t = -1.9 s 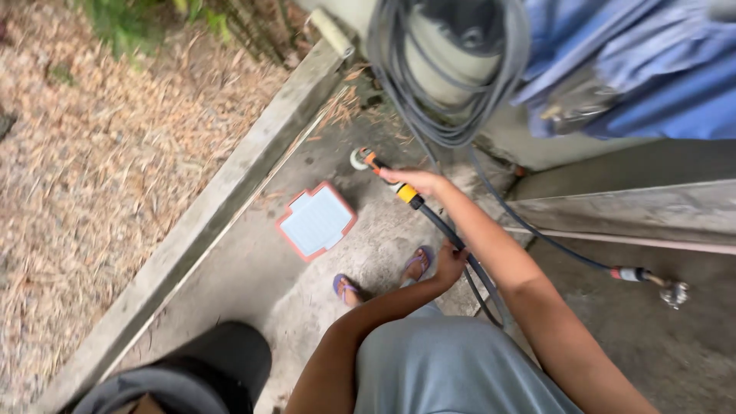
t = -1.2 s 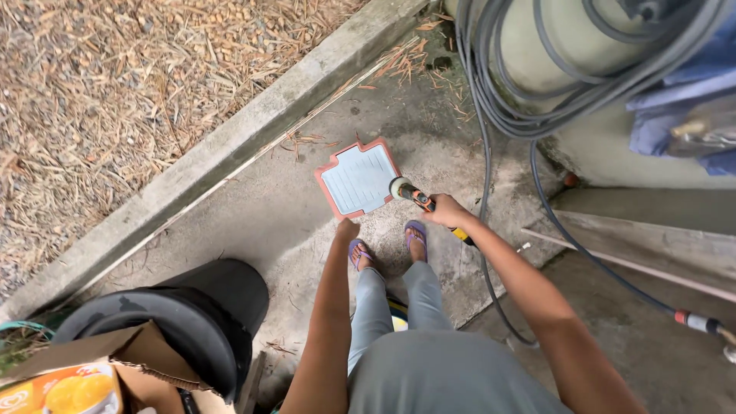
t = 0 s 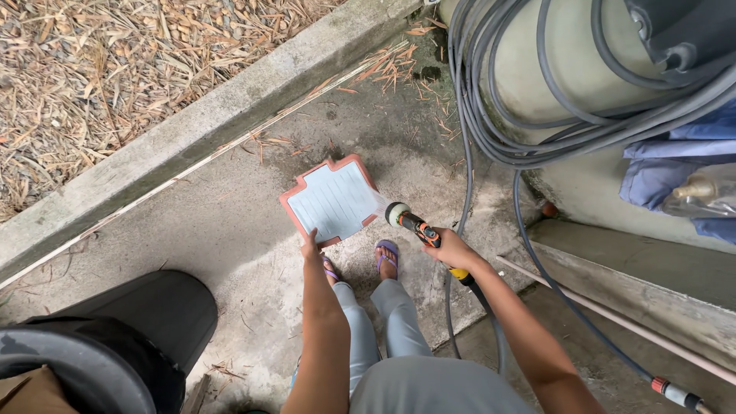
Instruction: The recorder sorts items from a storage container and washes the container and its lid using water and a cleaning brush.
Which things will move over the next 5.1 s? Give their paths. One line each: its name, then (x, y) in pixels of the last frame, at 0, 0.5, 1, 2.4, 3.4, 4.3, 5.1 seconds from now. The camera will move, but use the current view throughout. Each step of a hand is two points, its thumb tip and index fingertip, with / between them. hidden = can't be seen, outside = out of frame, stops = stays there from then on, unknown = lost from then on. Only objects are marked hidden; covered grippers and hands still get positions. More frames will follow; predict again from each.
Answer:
gray pedal bin with pink-rimmed lid: (333, 202) (343, 202) (338, 186) (353, 163) (367, 175) (377, 181) (406, 202)
gray garden hose with spray nozzle: (422, 230) (417, 233) (430, 220) (428, 229) (434, 229) (443, 242) (449, 259)
left hand: (317, 226)/(317, 237) (318, 231)/(323, 241) (328, 220)/(296, 222) (342, 183)/(331, 172) (333, 158)/(323, 141) (364, 187)/(357, 180) (377, 180)/(375, 170)
right hand: (422, 249)/(428, 247) (419, 252)/(424, 248) (432, 241)/(434, 239) (428, 245)/(431, 237) (431, 247)/(434, 243) (449, 270)/(444, 254) (449, 279)/(448, 268)

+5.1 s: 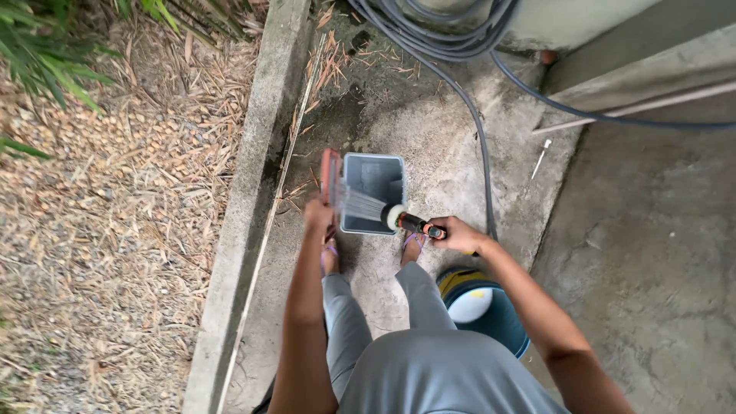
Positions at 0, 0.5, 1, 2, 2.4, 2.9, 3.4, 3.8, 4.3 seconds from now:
gray pedal bin with pink-rimmed lid: (368, 193) (362, 197) (342, 193) (360, 201) (361, 188) (333, 170) (341, 190) (345, 205) (346, 200)
gray garden hose with spray nozzle: (419, 225) (399, 246) (397, 250) (393, 250) (403, 245) (407, 243) (383, 230) (374, 233) (375, 234)
left hand: (327, 202)/(320, 195) (341, 183)/(332, 181) (316, 177)/(313, 168) (334, 170)/(336, 161) (340, 161)/(342, 152) (292, 139)/(293, 131) (328, 155)/(326, 144) (334, 163)/(339, 153) (337, 160)/(338, 152)
right hand: (431, 242)/(425, 232) (410, 264)/(408, 250) (404, 272)/(407, 258) (403, 277)/(402, 263) (413, 269)/(413, 259) (414, 265)/(418, 255) (388, 256)/(393, 242) (383, 253)/(388, 240) (385, 254)/(387, 241)

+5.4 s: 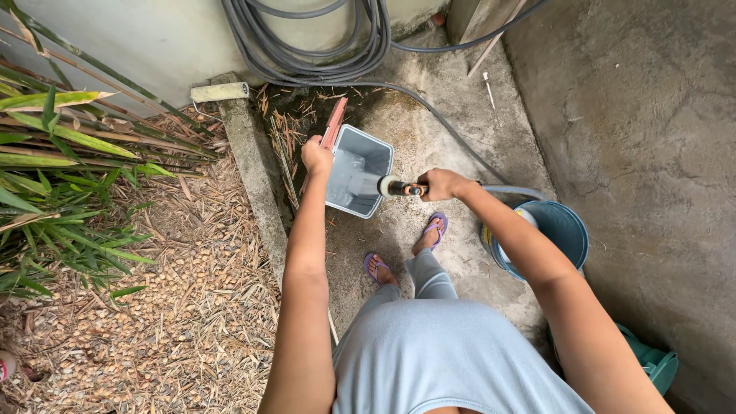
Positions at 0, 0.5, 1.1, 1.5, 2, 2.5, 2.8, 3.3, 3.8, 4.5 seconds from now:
gray pedal bin with pink-rimmed lid: (355, 170) (353, 172) (361, 181) (368, 186) (369, 185) (377, 185) (380, 188) (383, 189) (383, 190) (363, 193)
gray garden hose with spray nozzle: (405, 189) (419, 179) (401, 167) (401, 170) (404, 169) (406, 182) (408, 180) (408, 193) (404, 212) (398, 206)
left hand: (326, 145)/(321, 136) (323, 148)/(318, 139) (335, 154)/(330, 148) (345, 153)/(340, 150) (346, 159)/(347, 153) (351, 163)/(347, 154) (354, 167)/(350, 159) (359, 173)/(353, 167) (360, 186)/(354, 178) (339, 201)/(331, 188)
right hand: (425, 199)/(425, 193) (434, 187)/(435, 181) (419, 183)/(418, 171) (420, 186)/(418, 173) (422, 183)/(421, 172) (421, 193)/(422, 183) (422, 194)/(422, 184) (425, 204)/(425, 194) (420, 221)/(421, 212) (415, 216)/(414, 207)

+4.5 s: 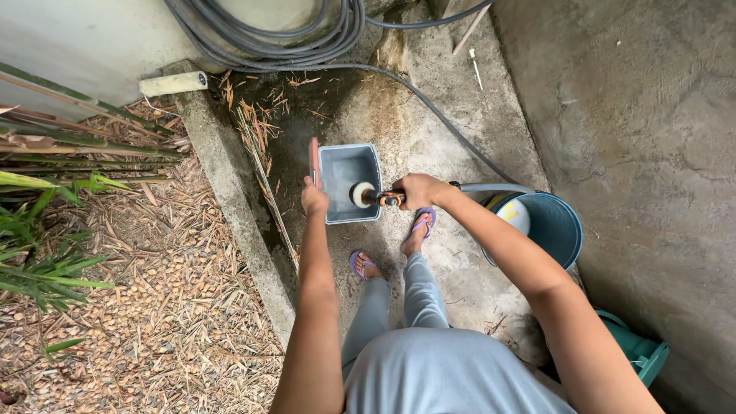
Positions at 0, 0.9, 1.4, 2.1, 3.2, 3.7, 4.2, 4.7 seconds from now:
gray pedal bin with pink-rimmed lid: (346, 183) (349, 180) (352, 179) (353, 183) (336, 220) stops
gray garden hose with spray nozzle: (383, 198) (410, 191) (395, 189) (381, 154) (195, 156) (183, 175) (83, 120) (111, 91)
left hand: (321, 192)/(312, 179) (321, 195)/(309, 194) (323, 195)/(328, 176) (384, 191)/(370, 170) (200, 127)/(229, 113) (181, 150)/(199, 133) (110, 79)/(89, 77) (157, 74)/(110, 65)
right hand: (401, 207)/(400, 197) (430, 197)/(430, 191) (414, 201)/(414, 193) (401, 173)/(399, 163) (410, 84)/(409, 41) (306, 38)/(300, 19) outside (172, 64)/(155, 55)

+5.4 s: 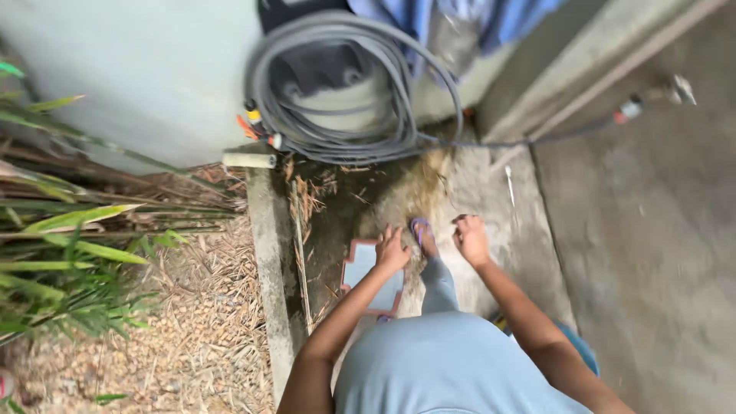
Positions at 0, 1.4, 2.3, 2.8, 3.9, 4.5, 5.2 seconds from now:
blue bucket with yellow label: (569, 348) (573, 368) (558, 329) (526, 308) (524, 319) (531, 294) (452, 329)
left hand: (409, 249)/(400, 227) (500, 337)/(491, 316) (481, 319)/(472, 303) (468, 308)/(459, 297) (474, 330)/(459, 311) (461, 310)/(444, 300) (403, 343)/(392, 334)
right hand: (456, 233)/(453, 223) (501, 395)/(510, 372) (535, 369)/(562, 369) (529, 341)/(541, 330) (540, 360)/(558, 354) (548, 322)/(561, 308) (497, 297)/(491, 278)

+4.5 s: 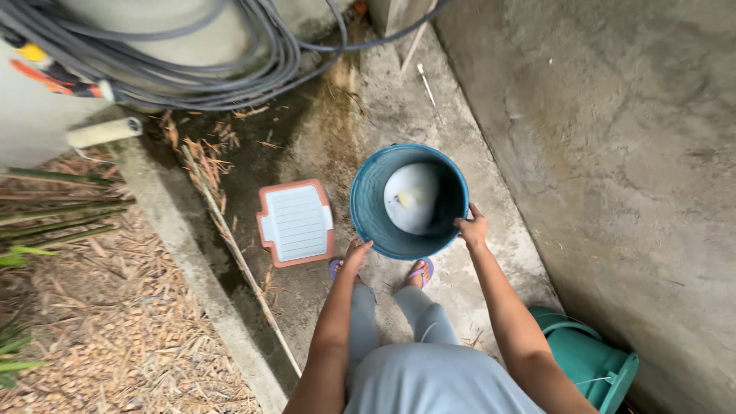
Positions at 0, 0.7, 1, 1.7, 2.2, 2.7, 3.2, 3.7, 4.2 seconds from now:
gray pedal bin with pink-rimmed lid: (296, 222) (296, 222) (296, 222) (296, 222) (296, 222) (296, 222) (296, 222) (227, 257) (241, 244)
blue bucket with yellow label: (409, 201) (289, 286) (203, 392) outside outside outside outside stops
left hand: (373, 242)/(357, 238) (303, 306)/(294, 299) (277, 374)/(268, 369) outside (262, 407)/(262, 413) outside (209, 388)/outside (250, 275)/(253, 288) (249, 265)/(256, 278)
right hand: (456, 220)/(468, 201) (378, 219)/(372, 199) (292, 261)/(283, 241) (208, 333)/(199, 326) (215, 335)/(205, 331) (213, 355)/(204, 335) (260, 235)/(255, 228) (278, 212)/(281, 193) (269, 218)/(273, 214)

